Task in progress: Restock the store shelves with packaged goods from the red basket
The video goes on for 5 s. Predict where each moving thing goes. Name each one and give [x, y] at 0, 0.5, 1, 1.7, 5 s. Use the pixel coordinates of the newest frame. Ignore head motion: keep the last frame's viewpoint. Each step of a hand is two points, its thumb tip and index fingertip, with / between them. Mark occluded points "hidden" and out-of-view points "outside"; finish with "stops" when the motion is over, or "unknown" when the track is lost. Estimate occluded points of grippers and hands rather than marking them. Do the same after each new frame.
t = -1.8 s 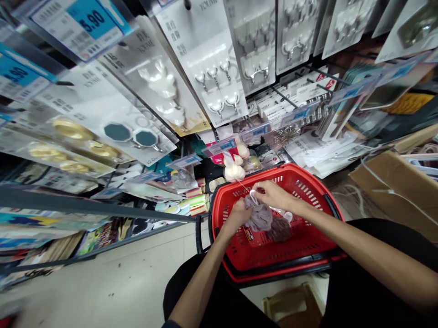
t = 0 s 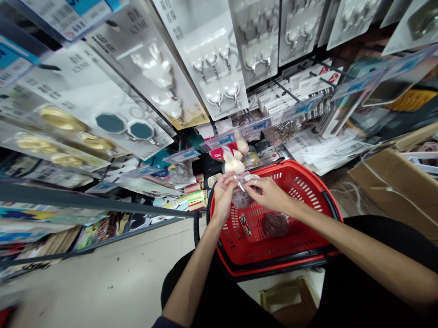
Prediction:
light mauve bath pouf: [242, 197] [251, 205] [240, 198] [237, 213] [196, 164]
left hand: [238, 180]/[233, 173] [247, 187]/[243, 181] [237, 183]/[235, 178] [222, 180]/[229, 177] [227, 195]/[221, 199]
right hand: [247, 188]/[242, 190] [245, 191]/[243, 191] [247, 179]/[246, 184] [233, 196]/[233, 194] [265, 225]/[264, 221]

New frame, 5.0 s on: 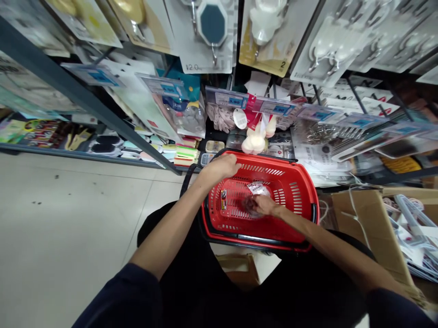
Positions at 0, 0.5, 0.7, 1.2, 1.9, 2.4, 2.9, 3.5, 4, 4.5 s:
dark mauve-brown bath pouf: [253, 205] [258, 193] [274, 184] [266, 180] [254, 193] [269, 188] [270, 191] [262, 193] [267, 183] [258, 180]
left hand: [242, 166]/[236, 167] [255, 176]/[243, 177] [265, 182]/[260, 182] [260, 166]/[259, 169] [268, 180]/[273, 173] [262, 177]/[266, 167] [263, 169]/[263, 172] [268, 178]/[281, 180] [266, 179]/[271, 177] [268, 164]/[266, 167]
right hand: [254, 207]/[254, 204] [270, 189]/[265, 191] [291, 175]/[292, 175] [287, 176]/[282, 173] [262, 181]/[258, 180] [272, 171]/[270, 177] [274, 170]/[272, 178] [273, 175]/[267, 174] [273, 176]/[269, 170] [277, 173]/[271, 165]

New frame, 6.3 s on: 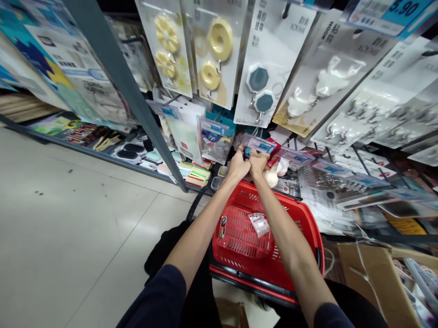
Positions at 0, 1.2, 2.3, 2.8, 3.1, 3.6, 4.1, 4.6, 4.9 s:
dark mauve-brown bath pouf: [245, 146] [245, 152] [249, 166] stops
white printed plastic packet: [259, 223] [259, 223] [257, 223] [260, 219] [262, 216] [265, 212] [269, 206] [277, 203] [271, 198]
left hand: [247, 162]/[247, 145] [245, 159]/[245, 156] [239, 162]/[243, 158] [241, 165]/[244, 162] [244, 165]/[244, 166] [277, 210]/[269, 206] [284, 198]/[279, 198] [287, 197]/[280, 199] [286, 194]/[278, 196]
right hand: [257, 148]/[253, 150] [254, 162]/[260, 154] [258, 216]/[258, 216] unknown

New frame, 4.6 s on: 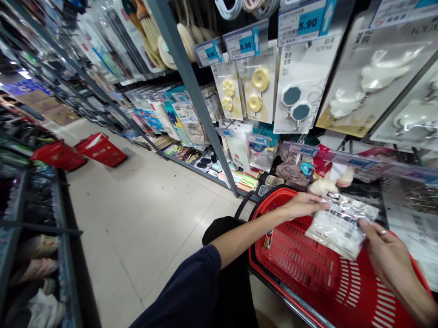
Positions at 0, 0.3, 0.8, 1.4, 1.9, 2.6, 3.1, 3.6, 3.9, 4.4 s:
white printed plastic packet: [342, 225] [341, 217] [358, 221] [359, 220] [350, 219] [361, 221] [388, 232] [375, 233] [372, 233] [355, 216]
left hand: [338, 207]/[332, 211] [335, 203]/[328, 205] [342, 212]/[334, 211] [343, 211]/[336, 210] [339, 217]/[332, 214] [339, 219]/[333, 216] [351, 223]/[342, 216] [346, 227]/[337, 220] [348, 227]/[338, 222] [336, 212]/[333, 208]
right hand: [360, 221]/[355, 219] [350, 224]/[344, 222] [362, 225]/[353, 226] [358, 225]/[350, 219] [354, 224]/[352, 219] [357, 225]/[348, 219] [370, 231]/[359, 222] [364, 230]/[353, 225] [362, 230]/[352, 223] [359, 230]/[352, 223]

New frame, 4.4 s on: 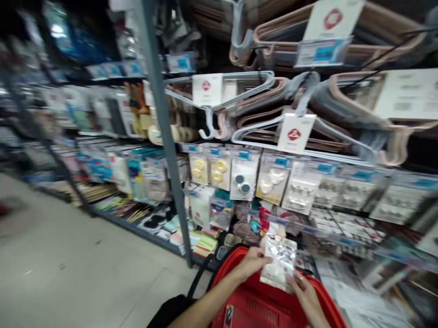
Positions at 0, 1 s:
left hand: [274, 262]/[272, 260] [271, 275]/[267, 273]

